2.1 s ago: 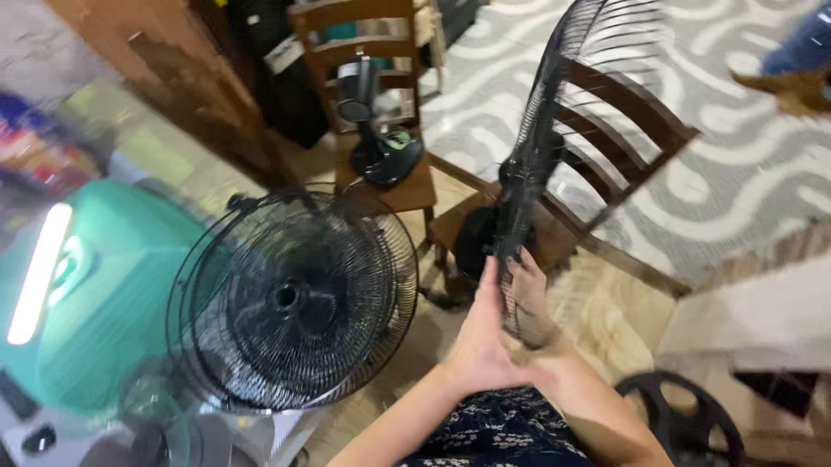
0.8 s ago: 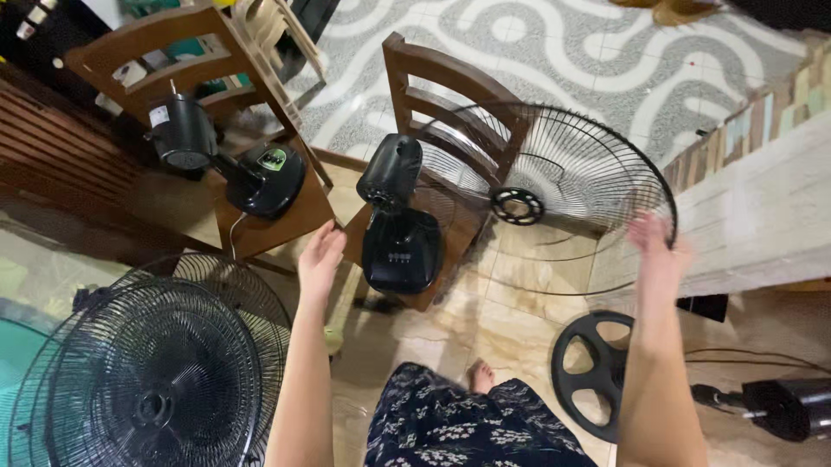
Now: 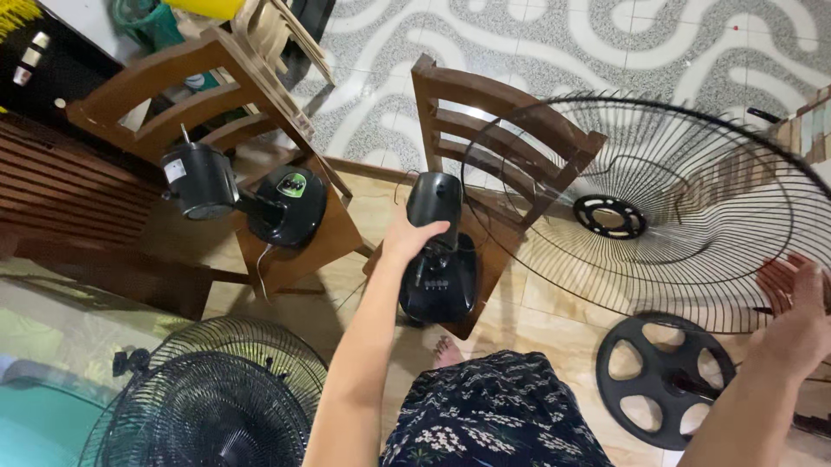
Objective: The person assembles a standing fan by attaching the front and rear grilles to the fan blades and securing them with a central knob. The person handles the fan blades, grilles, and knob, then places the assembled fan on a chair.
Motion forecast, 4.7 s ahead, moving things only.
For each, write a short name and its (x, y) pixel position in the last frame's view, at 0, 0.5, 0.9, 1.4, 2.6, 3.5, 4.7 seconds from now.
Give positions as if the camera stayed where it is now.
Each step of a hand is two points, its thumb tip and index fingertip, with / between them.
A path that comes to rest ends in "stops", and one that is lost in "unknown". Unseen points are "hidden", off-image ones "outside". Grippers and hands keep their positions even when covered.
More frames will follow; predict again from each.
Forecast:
black wire fan grille: (610, 217) (607, 212) (573, 250) (471, 237) outside (140, 401) (153, 447)
black wire fan grille: (201, 451) (201, 451) (201, 451) (201, 451) (222, 464) (342, 259) (360, 249)
black desk fan body with buttons: (436, 244) (445, 253) (432, 250) (454, 245) stops
left hand: (446, 227)/(413, 204) (448, 220)/(394, 212) (401, 226)/(386, 224) (341, 375)/(328, 335) outside outside outside/(312, 430)
right hand: (804, 279)/(788, 266) (817, 284)/(808, 276) (800, 285)/(794, 280) (660, 257)/(613, 254) (270, 366)/(276, 350) (546, 276)/(572, 256) (530, 283)/(531, 264)

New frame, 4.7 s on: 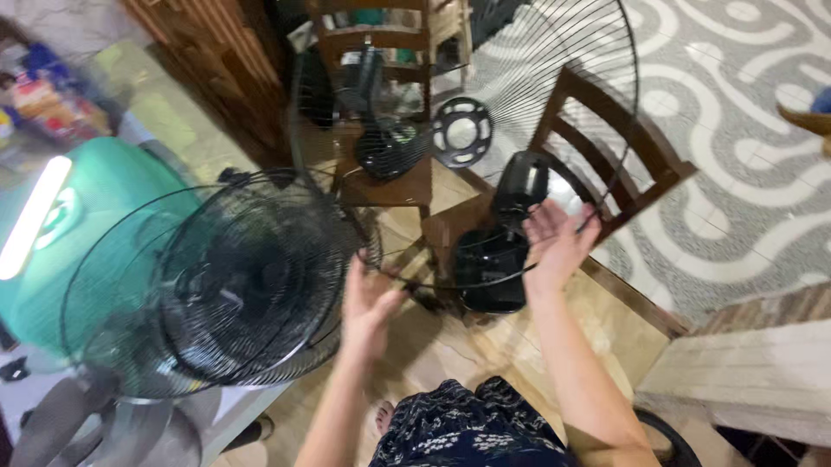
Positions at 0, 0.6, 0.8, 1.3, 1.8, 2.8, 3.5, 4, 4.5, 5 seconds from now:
black wire fan grille: (461, 131) (501, 230) (504, 227) (503, 230) (505, 218) stops
left hand: (396, 294)/(363, 255) (387, 226)/(389, 210) (406, 209)/(408, 195) (415, 212)/(417, 205) (418, 206)/(421, 199) (425, 199)/(428, 190) stops
right hand: (576, 216)/(582, 205) (618, 251)/(613, 235) (606, 256)/(605, 243) (596, 253)/(595, 244) (598, 228)/(597, 224) stops

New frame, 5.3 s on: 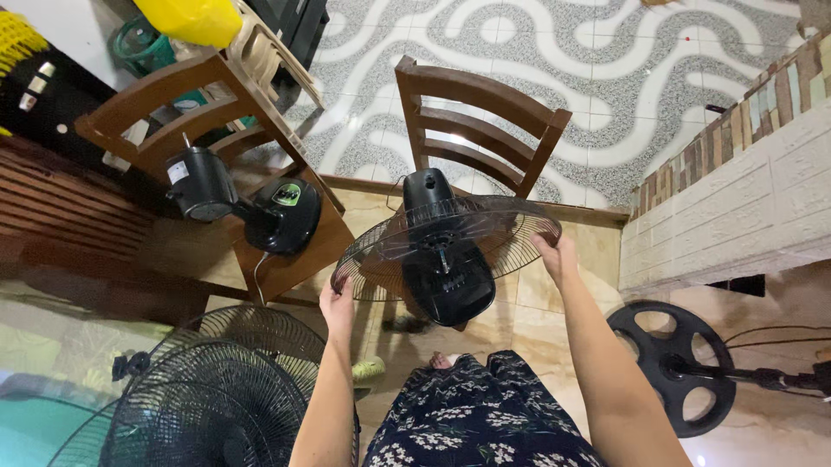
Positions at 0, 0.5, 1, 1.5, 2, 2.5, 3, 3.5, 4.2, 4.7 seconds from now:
black wire fan grille: (439, 241) (415, 222) (415, 222) (415, 222) (415, 222) (415, 222) hidden hidden hidden hidden
left hand: (350, 277)/(345, 267) (358, 306)/(320, 293) (334, 426)/(302, 416) outside outside outside outside outside outside outside
right hand: (532, 236)/(534, 232) (574, 241)/(600, 200) (404, 316)/(397, 299) outside outside outside outside outside outside outside

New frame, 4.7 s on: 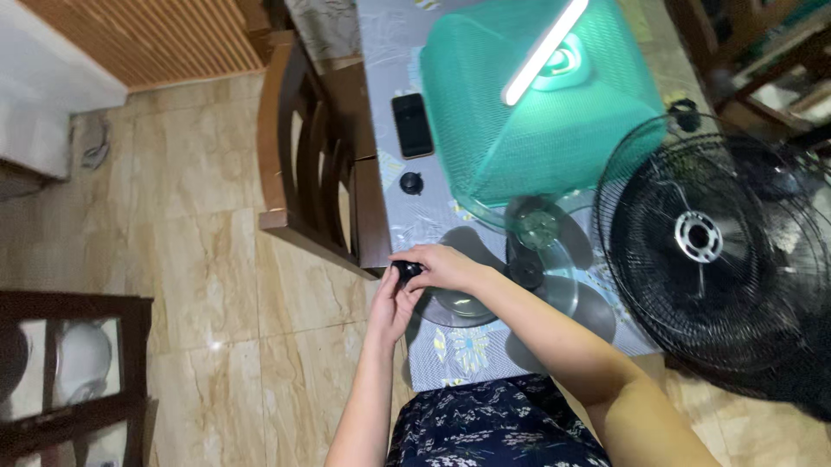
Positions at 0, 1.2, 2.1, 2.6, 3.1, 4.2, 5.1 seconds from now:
round black blade knob: (406, 270) (426, 290) (441, 293) (441, 293) (442, 295) (422, 278) (416, 256)
black plastic lock ring: hidden (472, 270) (463, 277) (475, 280) (476, 278) (448, 241) (430, 231)
left hand: (392, 269)/(403, 256) (407, 284)/(430, 270) (455, 307)/(407, 264) (458, 308)/(408, 273) (459, 309)/(407, 272) (439, 290)/(398, 253) (412, 274)/(382, 236)
right hand: (411, 290)/(395, 258) (481, 269)/(461, 251) (468, 298)/(454, 260) (473, 306)/(463, 262) (473, 306)/(462, 259) (436, 255)/(449, 224) (408, 206)/(402, 180)

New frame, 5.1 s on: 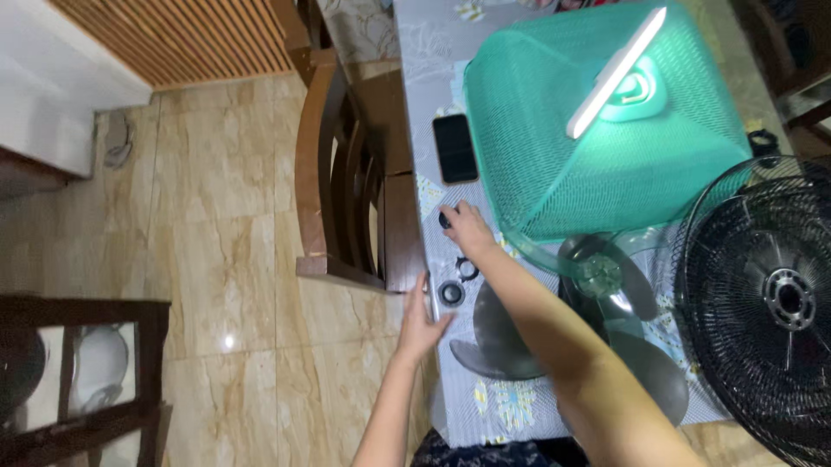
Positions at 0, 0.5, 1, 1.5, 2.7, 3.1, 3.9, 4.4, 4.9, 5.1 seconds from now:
round black blade knob: (448, 218) (462, 302) (563, 325) (587, 353) (544, 388) (541, 408) (543, 420) (576, 382) (534, 425) (574, 460)
black plastic lock ring: hidden (454, 301) (496, 331) (502, 345) (478, 342) (479, 343) (481, 344) (457, 334) (501, 397) (529, 419)
left hand: (450, 312)/(420, 270) (432, 291)/(457, 276) (470, 327)/(500, 309) (483, 350)/(503, 325) (497, 353)/(477, 325) (499, 352)/(487, 325) (500, 349)/(492, 325) (445, 323)/(459, 312) (476, 369)/(505, 370) (489, 382)/(524, 372)
right hand: (445, 234)/(440, 206) (456, 323)/(454, 277) (545, 333)/(546, 288) (562, 353)/(561, 305) (526, 393)/(536, 356) (513, 408)/(522, 357) (509, 416)/(529, 372) (542, 380)/(554, 338) (520, 443)/(517, 389) (541, 457)/(538, 402)

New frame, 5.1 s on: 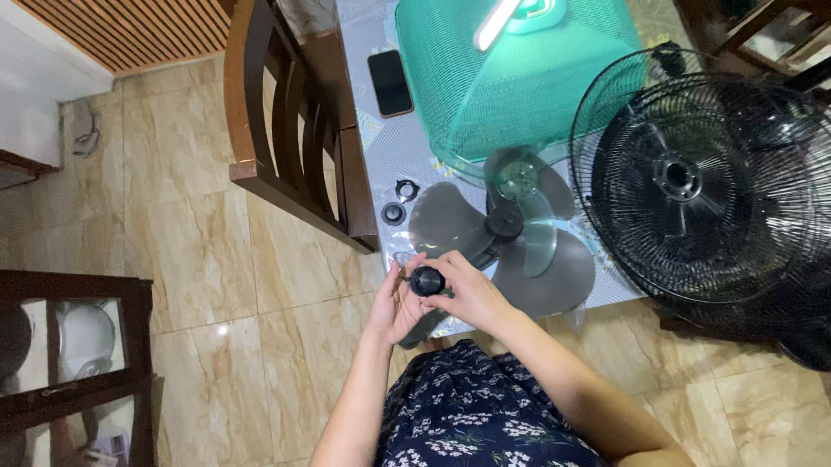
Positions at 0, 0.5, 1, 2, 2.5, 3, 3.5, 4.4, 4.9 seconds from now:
round black blade knob: (393, 213) (393, 213) (393, 213) (381, 218) (392, 207) (653, 243) (769, 268) hidden hidden
black plastic lock ring: (406, 189) (406, 189) (400, 191) (387, 193) (467, 194) (721, 249) outside outside outside
round black blade knob: (426, 280) (502, 310) (403, 201) (378, 147) (378, 147) (378, 147) hidden hidden hidden
black plastic lock ring: (423, 285) (484, 304) (405, 206) (395, 168) (395, 168) hidden hidden hidden hidden
left hand: (394, 263)/(425, 255) (460, 285)/(480, 272) (376, 265)/(371, 252) (388, 235)/(368, 206) (399, 217)/(393, 196) (660, 244)/(676, 234) (773, 267)/(769, 254) outside outside
right hand: (426, 307)/(421, 263) (489, 326)/(483, 282) (405, 217)/(404, 187) (393, 204)/(383, 185) (466, 212)/(463, 186) (706, 265)/(714, 234) outside outside outside

